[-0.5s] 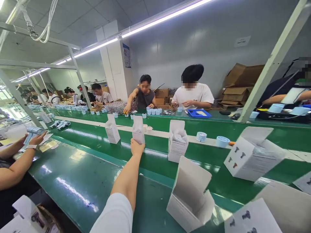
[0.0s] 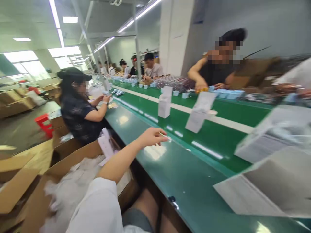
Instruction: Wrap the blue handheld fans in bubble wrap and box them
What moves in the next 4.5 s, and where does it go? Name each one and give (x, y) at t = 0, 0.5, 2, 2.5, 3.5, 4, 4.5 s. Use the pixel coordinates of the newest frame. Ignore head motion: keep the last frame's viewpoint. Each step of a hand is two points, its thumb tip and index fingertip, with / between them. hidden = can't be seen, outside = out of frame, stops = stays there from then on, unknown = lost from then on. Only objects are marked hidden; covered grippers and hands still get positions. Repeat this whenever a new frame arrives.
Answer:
bubble wrap bag: hidden hidden (98, 177) (100, 179) (101, 187) (101, 180) (115, 169)
left hand: (163, 138)/(161, 134) (98, 183)/(94, 187) (85, 174)/(86, 175) (77, 171)/(87, 173) (89, 181)/(90, 182) (95, 172)/(95, 169) (110, 165)/(111, 163)

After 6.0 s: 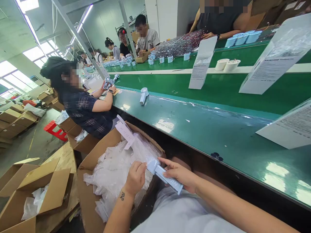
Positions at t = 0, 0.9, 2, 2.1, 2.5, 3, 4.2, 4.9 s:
white product box: (290, 128) (290, 128) (290, 128) (290, 128) (290, 128) (290, 128) (303, 127) (300, 127)
blue handheld fan: (164, 176) (172, 170) (171, 171) (174, 172) (178, 186) (189, 140) hidden hidden
bubble wrap bag: (143, 153) (149, 156) (152, 145) (150, 147) (167, 170) (194, 137) hidden hidden
left hand: (142, 169)/(148, 164) (154, 172)/(157, 169) (159, 168)/(161, 162) (161, 171)/(164, 166) (167, 184)/(167, 182) (201, 159)/(184, 123) unknown
right hand: (164, 175)/(158, 159) (168, 166)/(165, 162) (167, 163)/(167, 162) (167, 162)/(170, 164) (184, 183)/(192, 192) (205, 134)/(199, 141) outside outside

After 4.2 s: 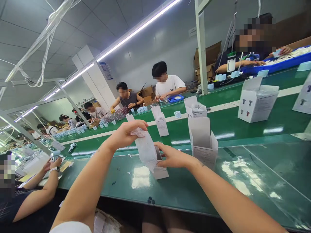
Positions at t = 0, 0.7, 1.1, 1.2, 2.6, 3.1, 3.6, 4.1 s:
white product box: (159, 165) (158, 165) (156, 166) (156, 167) (119, 134) (122, 135) stops
blue handheld fan: (145, 148) (146, 147) (146, 152) (148, 155) hidden hidden hidden hidden
blue handheld fan: (94, 164) (94, 164) (94, 164) (94, 164) (94, 164) (94, 163) (97, 220) outside
bubble wrap bag: (145, 146) (145, 146) (145, 151) (147, 153) hidden hidden hidden hidden
left hand: (143, 134)/(146, 133) (135, 147)/(131, 154) (138, 153)/(141, 149) (139, 153)/(143, 149) (85, 193)/(86, 199) (97, 165)/(96, 170) outside outside
right hand: (158, 165)/(149, 148) (151, 160)/(149, 146) (150, 167)/(149, 149) (150, 168)/(149, 149) (117, 136)/(119, 127) (113, 145)/(116, 143) (89, 227)/(94, 226) outside

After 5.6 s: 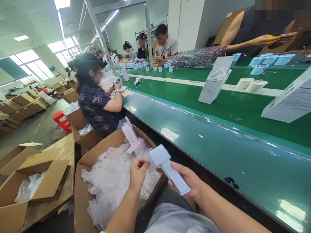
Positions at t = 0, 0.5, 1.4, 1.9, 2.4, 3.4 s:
blue handheld fan: (169, 168) (165, 177) hidden hidden (172, 174) (181, 185)
bubble wrap bag: (147, 165) (150, 158) (154, 163) (155, 165) (147, 166) (162, 160)
left hand: (149, 163)/(148, 163) (144, 158)/(144, 160) (158, 161)/(155, 161) (157, 159)/(157, 164) (158, 166)/(159, 170) (164, 176)/(169, 177)
right hand: (168, 163)/(160, 162) (163, 179)/(160, 164) unknown

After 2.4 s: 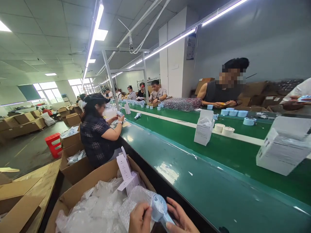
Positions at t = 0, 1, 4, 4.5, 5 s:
blue handheld fan: (162, 212) outside outside (185, 130) (228, 167)
bubble wrap bag: (138, 203) (154, 197) outside (183, 125) (224, 163)
white product box: hidden hidden (269, 179) (269, 179) outside
left hand: (149, 203)/(151, 210) (156, 219)/(160, 220) (271, 171)/(237, 124) (194, 120)/(177, 110) (207, 137)/(214, 140)
right hand: (169, 223)/(162, 202) outside/(166, 208) (308, 97)/(282, 104) outside (289, 187)/(273, 187)

